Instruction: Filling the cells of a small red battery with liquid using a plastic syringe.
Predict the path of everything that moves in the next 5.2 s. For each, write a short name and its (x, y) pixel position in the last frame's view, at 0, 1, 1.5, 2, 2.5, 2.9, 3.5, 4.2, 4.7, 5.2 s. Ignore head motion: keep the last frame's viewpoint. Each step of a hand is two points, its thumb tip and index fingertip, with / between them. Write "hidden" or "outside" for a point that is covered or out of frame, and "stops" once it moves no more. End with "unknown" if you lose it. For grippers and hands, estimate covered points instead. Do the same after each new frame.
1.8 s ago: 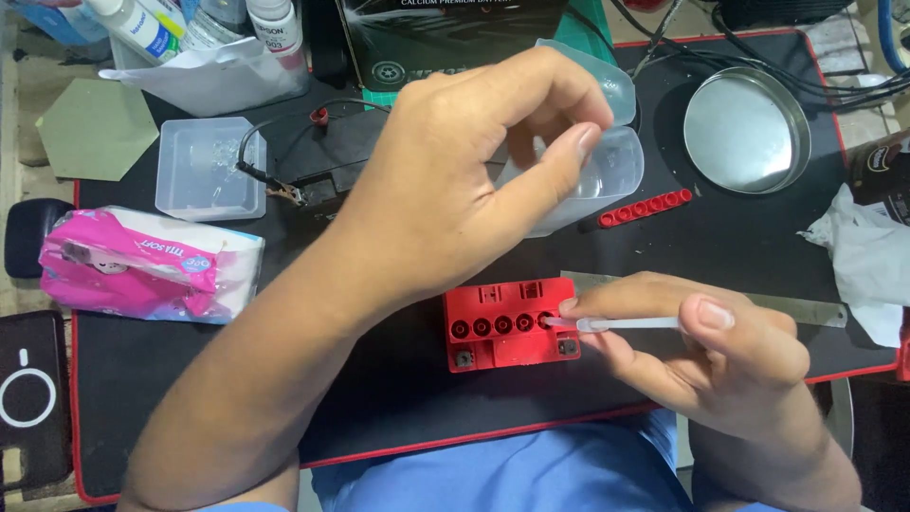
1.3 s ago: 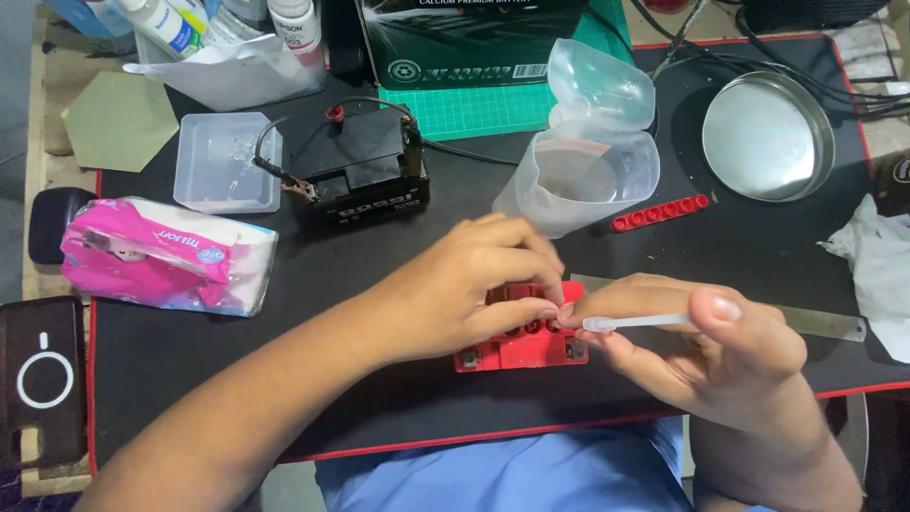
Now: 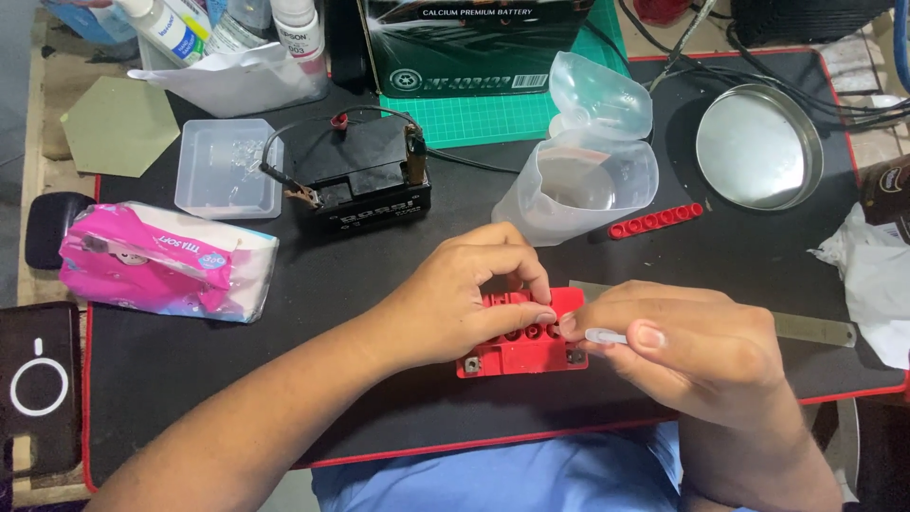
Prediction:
clear plastic syringe: (600, 336) (591, 348) (661, 327) (809, 117) (639, 123) (622, 131) (622, 128) (637, 125) stops
left hand: (546, 309)/(541, 308) (546, 306)/(538, 304) (541, 270)/(535, 300) (649, 173)/(629, 156) (618, 143)/(625, 111) (606, 153)/(610, 133) (602, 154)/(609, 135) (603, 157)/(615, 137) stops
right hand: (598, 348)/(635, 330) (593, 361)/(598, 351) (677, 332)/(715, 318) (865, 99)/outside (635, 117)/(648, 97) (637, 111)/(646, 115) (635, 100)/(651, 106) (691, 79)/(755, 61) (703, 70)/(780, 61) (710, 52)/(794, 42)

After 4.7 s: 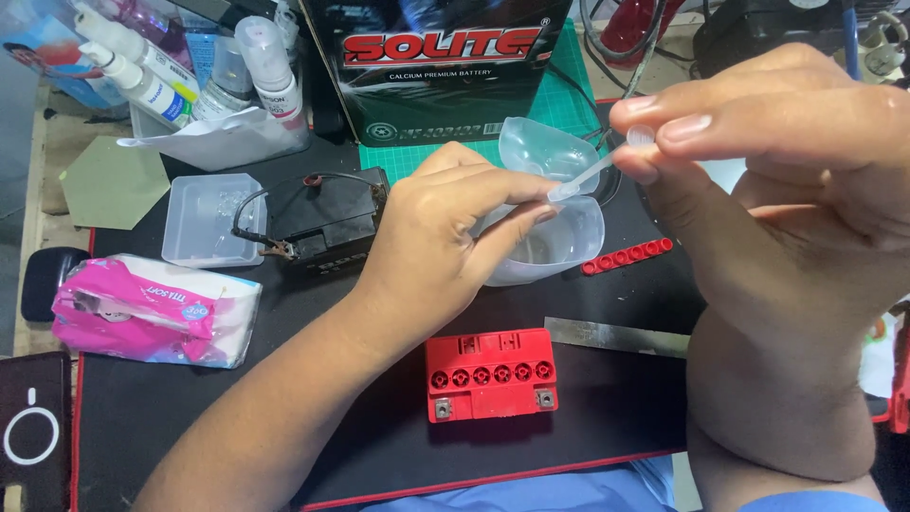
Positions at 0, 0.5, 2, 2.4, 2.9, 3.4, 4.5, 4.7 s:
clear plastic syringe: (567, 189) (568, 189) (557, 199) (557, 200) (543, 183) (554, 169) (623, 376) (605, 383)
left hand: (549, 213)/(556, 194) (548, 214)/(557, 195) (538, 219)/(555, 202) (540, 219)/(556, 203) (534, 202)/(546, 185) (538, 207)/(511, 201) (496, 449)/(492, 317) (491, 435)/(491, 318)
right hand: (618, 144)/(675, 143) (619, 132)/(682, 129) (604, 131)/(625, 130) (601, 127)/(613, 134) (541, 206)/(578, 76) (575, 165)/(678, 40) (610, 376)/(740, 349) (588, 383)/(707, 406)

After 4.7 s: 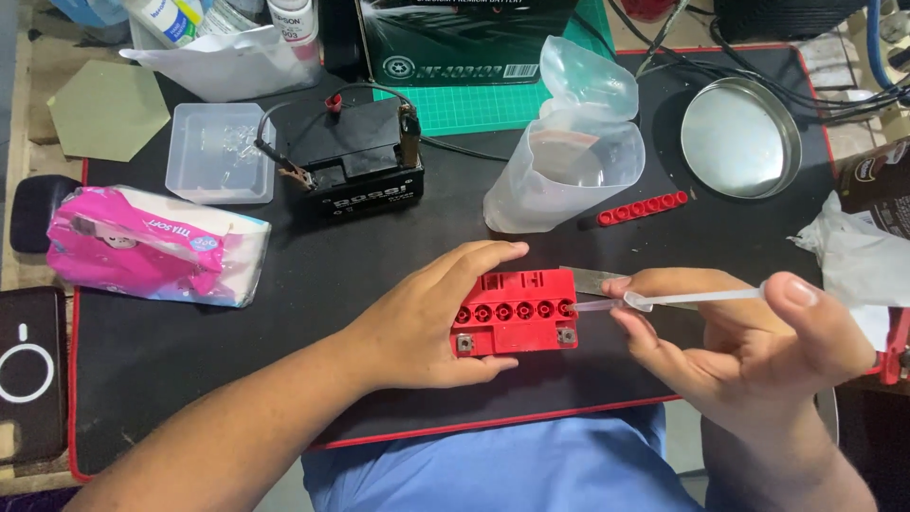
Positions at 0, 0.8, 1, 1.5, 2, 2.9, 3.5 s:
clear plastic syringe: (644, 302) (632, 305) (633, 307) (633, 310) (628, 310) (614, 310) (617, 307)
right hand: (619, 310)/(764, 305) (703, 295)/(699, 282) (656, 269)/(703, 256) (638, 326)/(704, 305) (627, 319)/(688, 305) (617, 322)/(637, 315) (612, 325)/(639, 297)

